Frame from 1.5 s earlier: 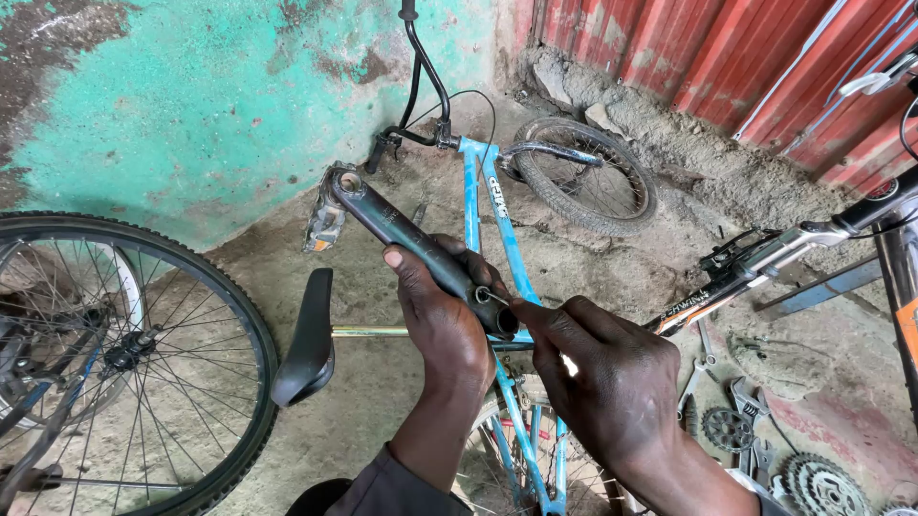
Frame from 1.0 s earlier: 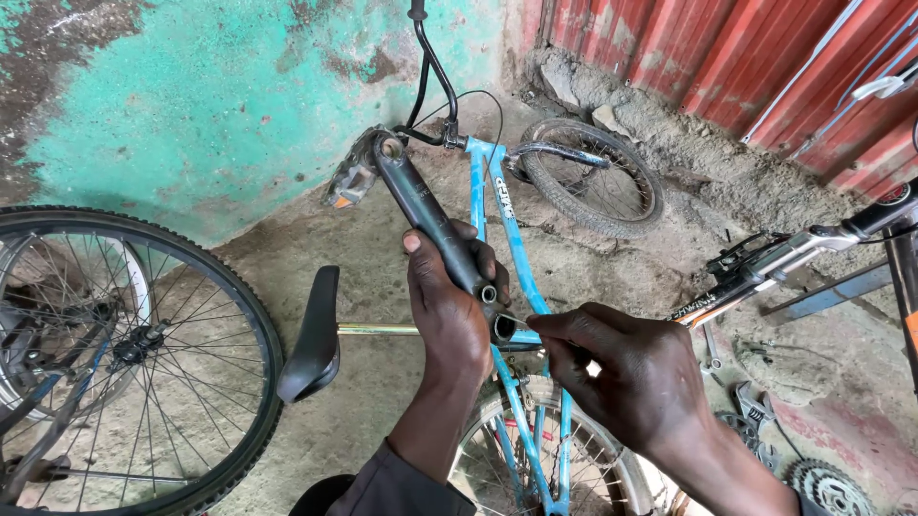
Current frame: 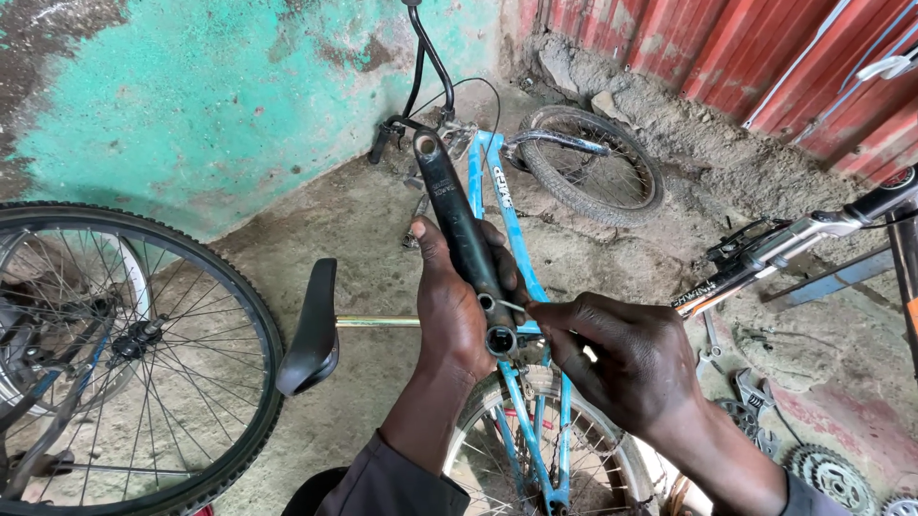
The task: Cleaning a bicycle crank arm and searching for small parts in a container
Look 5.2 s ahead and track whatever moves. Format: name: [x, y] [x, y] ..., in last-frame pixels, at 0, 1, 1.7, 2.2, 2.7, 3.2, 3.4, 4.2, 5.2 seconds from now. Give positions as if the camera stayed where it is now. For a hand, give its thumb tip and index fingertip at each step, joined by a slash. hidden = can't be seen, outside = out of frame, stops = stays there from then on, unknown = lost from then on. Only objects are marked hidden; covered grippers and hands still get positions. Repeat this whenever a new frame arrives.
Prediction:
black crank arm with pedal: [460, 234] [627, 328] outside outside outside outside outside [531, 235] [455, 287]
thin metal pick: [514, 307] [765, 503] outside outside outside outside outside [596, 334] [516, 377]
left hand: [398, 229]/[492, 245] [642, 326]/[654, 329] outside outside outside outside outside [533, 247]/[562, 241] [403, 214]/[460, 214]
right hand: [550, 334]/[538, 322] [751, 513]/[761, 477] outside outside outside outside outside [627, 358]/[613, 333] [524, 383]/[543, 381]

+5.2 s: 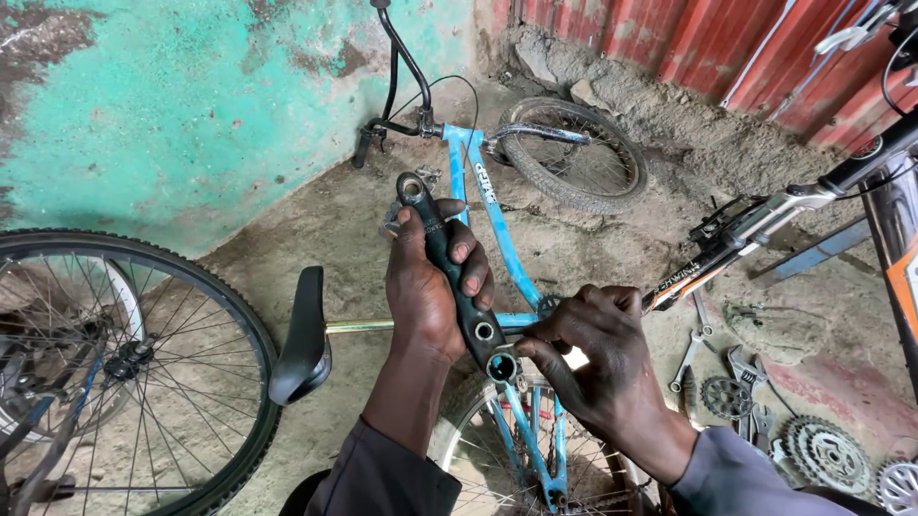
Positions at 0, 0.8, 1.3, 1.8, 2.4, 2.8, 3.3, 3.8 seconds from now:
black crank arm with pedal: [450, 272] [475, 284] [458, 284] [465, 287] [469, 282] [480, 277] stops
thin metal pick: [508, 347] [508, 374] [514, 369] [521, 336] [519, 327] stops
left hand: [400, 211]/[450, 208] [436, 213]/[496, 218] [419, 217]/[468, 218] [425, 230]/[459, 221] [434, 229]/[459, 221] [462, 230]/[475, 207] [470, 227]/[481, 219] [475, 235]/[491, 232]
right hand: [515, 352]/[532, 349] [515, 374]/[526, 374] [527, 372]/[542, 368] [525, 350]/[544, 339] [527, 335]/[545, 325] [529, 321]/[546, 315] [523, 344]/[543, 333] [534, 329]/[547, 320]

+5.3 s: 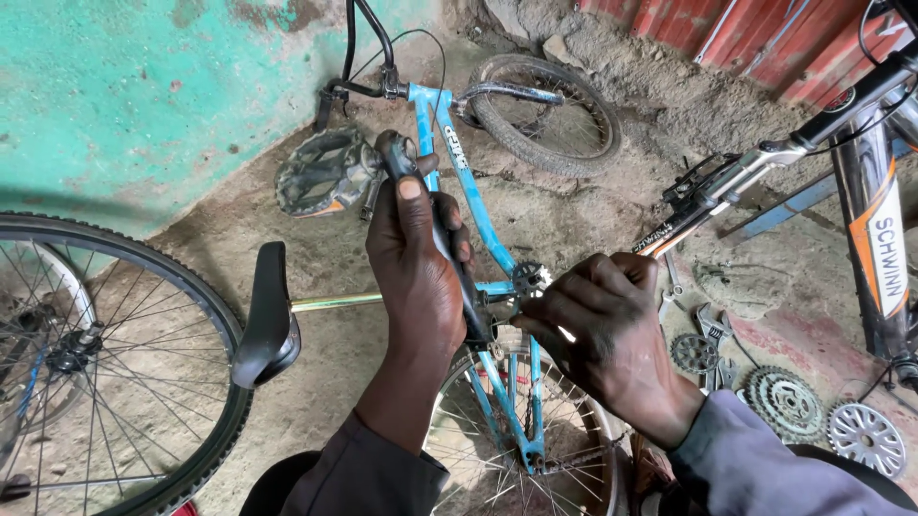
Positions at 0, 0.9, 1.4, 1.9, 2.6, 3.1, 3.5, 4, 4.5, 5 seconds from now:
black crank arm with pedal: [443, 244] [454, 253] [508, 259] [547, 294] [535, 280] [515, 298] [491, 287] [404, 207] [338, 216] [424, 231]
thin metal pick: [502, 322] [715, 233] [828, 186] hidden hidden hidden hidden hidden hidden hidden
stained light blue rag: hidden hidden [756, 418] [756, 418] [756, 418] [755, 437] [817, 322] [463, 326] [459, 258] [519, 293]
left hand: [407, 185]/[434, 162] [407, 185]/[452, 176] [497, 193]/[525, 205] [558, 264]/[567, 266] [545, 245]/[548, 247] [521, 252]/[531, 250] [474, 228]/[497, 251] [511, 255]/[495, 236] [466, 240]/[471, 246] [461, 208]/[459, 254]
right hand: [516, 329]/[524, 312] [499, 343]/[507, 303] [802, 209]/[786, 200] [645, 339]/[654, 339] [686, 470]/[686, 456] [744, 482]/[741, 479] [857, 322]/[869, 306] [503, 319]/[513, 301] [523, 258]/[524, 254] [512, 258]/[500, 230]

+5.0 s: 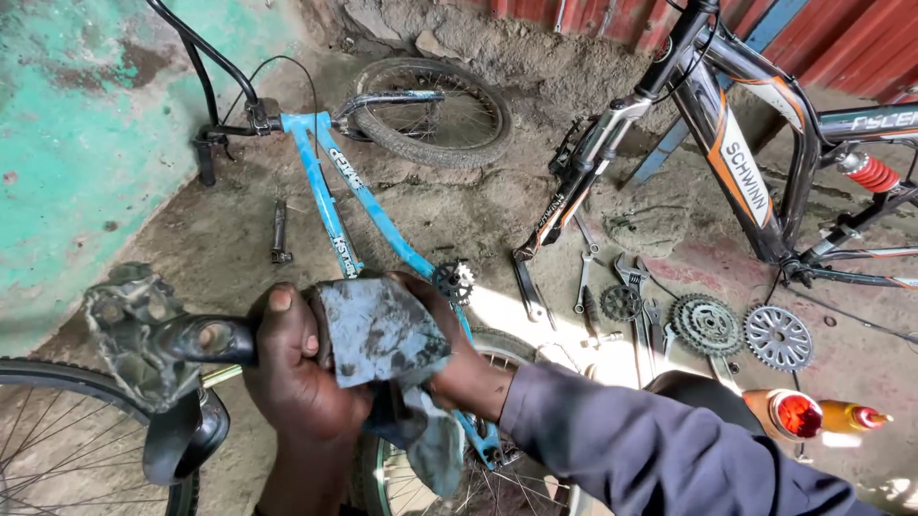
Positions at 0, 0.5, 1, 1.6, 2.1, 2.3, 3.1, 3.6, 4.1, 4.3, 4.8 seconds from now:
black crank arm with pedal: [241, 341] [177, 330] [205, 306] [203, 301] [190, 325] [212, 323] [270, 320] [261, 321] [362, 302] [399, 295] [433, 269]
stained light blue rag: [387, 351] [284, 363] [342, 322] [314, 298] [298, 355] [320, 355] [425, 292] [351, 377] [409, 416] [408, 413] [427, 336]
left hand: [279, 303]/[290, 349] [235, 287]/[256, 298] [222, 268]/[246, 303] [233, 292]/[264, 317] [191, 293]/[231, 308] [218, 288]/[262, 322] [160, 274]/[225, 319] [139, 283]/[236, 275] [409, 274]/[423, 283] [450, 312]/[445, 260] [327, 255]/[335, 238]
right hand: [379, 314]/[365, 285] [337, 346]/[347, 339] [344, 302]/[344, 309] [353, 314]/[379, 318] [342, 342]/[313, 312] [365, 352]/[334, 323] [401, 290]/[376, 275] [373, 321]/[346, 314] [397, 284]/[396, 321] [417, 291]/[409, 325] [466, 255]/[451, 291]

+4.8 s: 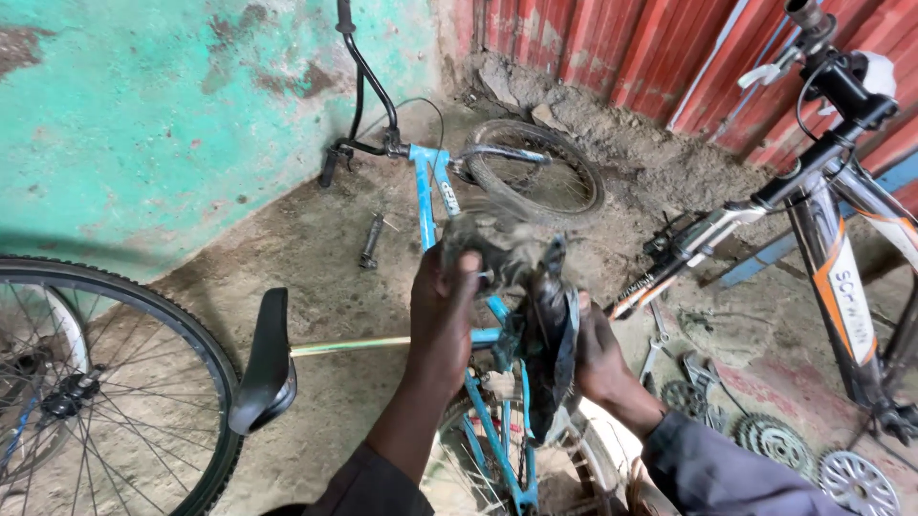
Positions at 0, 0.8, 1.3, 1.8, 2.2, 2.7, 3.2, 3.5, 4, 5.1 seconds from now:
black crank arm with pedal: [545, 301] [511, 269] [514, 273] [529, 280] [533, 286] [493, 271] [421, 282] [420, 286] [419, 285] [434, 294]
stained light blue rag: [552, 351] [538, 332] [591, 297] [569, 320] [577, 337] [590, 307] [583, 311] [550, 336] [513, 346] [516, 326]
left hand: [469, 261]/[470, 250] [526, 290]/[532, 297] [529, 294]/[520, 287] [535, 293]/[526, 293] [550, 300]/[526, 300] [497, 274]/[504, 277] [359, 234]/[379, 246] [354, 236]/[378, 251] [352, 237]/[382, 255] [386, 256]/[410, 275]
right hand: [575, 298]/[547, 327] [548, 309]/[533, 295] [566, 310]/[568, 294] [540, 323]/[553, 321] [557, 302]/[556, 302] [614, 286]/[600, 311] [624, 256]/[619, 288] [568, 283]/[571, 326] [517, 325]/[515, 317] [529, 279]/[534, 277]

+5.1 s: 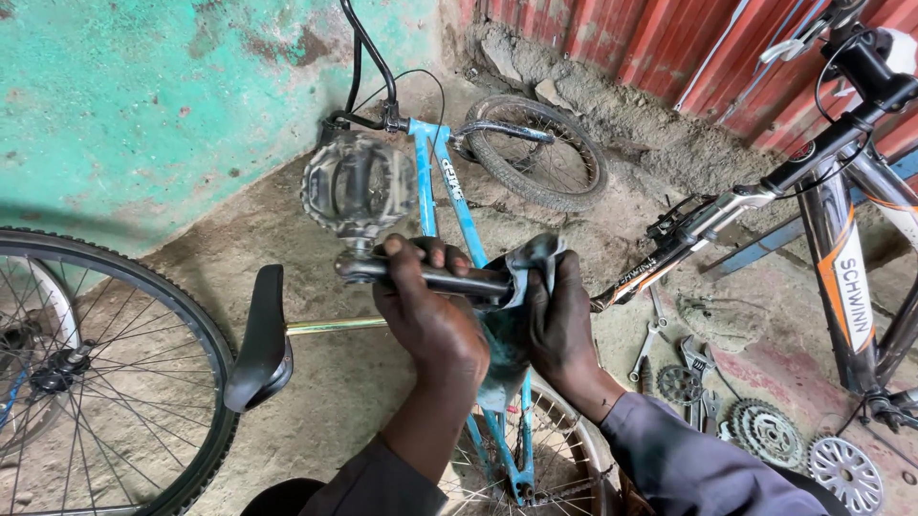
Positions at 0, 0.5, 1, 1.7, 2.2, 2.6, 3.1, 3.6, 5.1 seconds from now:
black crank arm with pedal: [435, 278] [427, 258] [392, 257] [400, 265] [432, 263] [396, 245] [416, 272] [420, 270] [468, 262]
stained light blue rag: [514, 315] [513, 343] [570, 331] [525, 338] [504, 379] [523, 336] [490, 358] [497, 357] [562, 306]
left hand: [386, 236]/[410, 257] [458, 225]/[466, 260] [369, 209]/[394, 247] [382, 214]/[398, 244] [430, 223]/[441, 252] [368, 204]/[384, 223] [393, 244]/[414, 262] [402, 232]/[417, 257] [515, 262]/[515, 250]
right hand: [530, 268]/[534, 266] [523, 283]/[520, 291] [571, 272]/[573, 301] [517, 320]/[515, 312] [506, 294]/[506, 301] [511, 313]/[508, 304] [518, 280]/[488, 272] [513, 276]/[495, 279] [616, 226]/[595, 205]

